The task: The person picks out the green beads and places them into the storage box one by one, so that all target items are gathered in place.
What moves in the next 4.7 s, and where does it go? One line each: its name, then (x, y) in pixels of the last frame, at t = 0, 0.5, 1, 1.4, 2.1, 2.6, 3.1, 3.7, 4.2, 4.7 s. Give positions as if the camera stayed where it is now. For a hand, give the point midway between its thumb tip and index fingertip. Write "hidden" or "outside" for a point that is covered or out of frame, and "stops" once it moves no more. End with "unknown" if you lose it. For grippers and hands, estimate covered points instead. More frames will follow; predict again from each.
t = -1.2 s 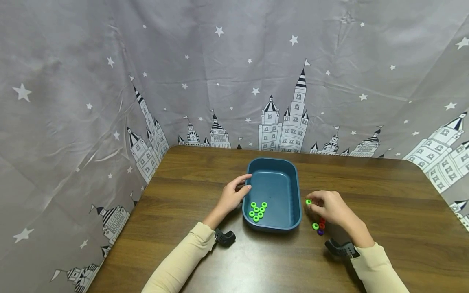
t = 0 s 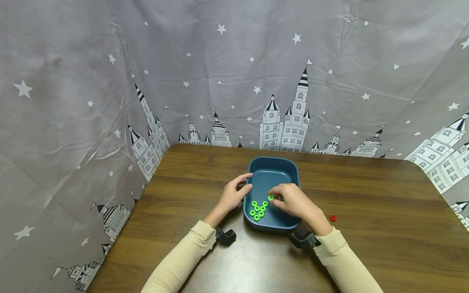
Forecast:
green ring bead: (270, 198) (269, 203) (270, 204) (268, 205) (264, 206) stops
right hand: (261, 199) (259, 203) (261, 205) (259, 207) (257, 207) (256, 205) (275, 193) (299, 202) (302, 216) (305, 224)

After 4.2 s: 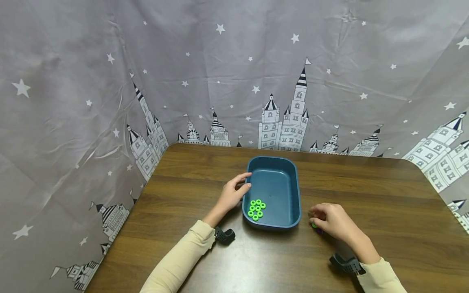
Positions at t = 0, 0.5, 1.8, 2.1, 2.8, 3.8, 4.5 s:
green ring bead: (314, 225) (314, 224) (310, 212) (309, 206) (294, 191) (270, 197) (266, 198)
right hand: (301, 215) (304, 223) (298, 211) (298, 206) (284, 192) (259, 198) (255, 199)

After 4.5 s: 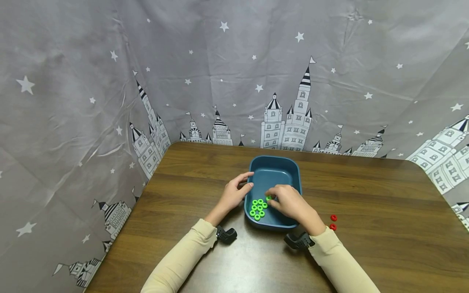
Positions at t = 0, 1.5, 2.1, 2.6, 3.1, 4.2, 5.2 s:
right hand: (258, 199) (259, 202) (264, 191) (291, 185) (297, 200) (290, 213) (294, 205)

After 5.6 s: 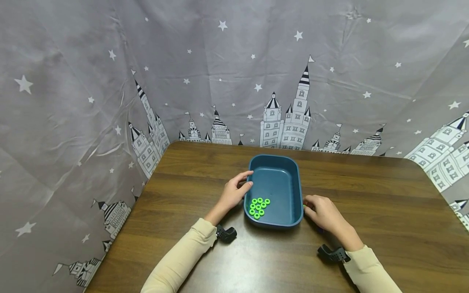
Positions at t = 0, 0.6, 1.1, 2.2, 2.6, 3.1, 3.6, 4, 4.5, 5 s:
green ring bead: (305, 206) (305, 207) (305, 207) (308, 190) (296, 188) (279, 191) (272, 197) (271, 201) stops
right hand: (294, 205) (294, 207) (295, 208) (298, 191) (287, 187) (269, 191) (262, 198) (261, 202) stops

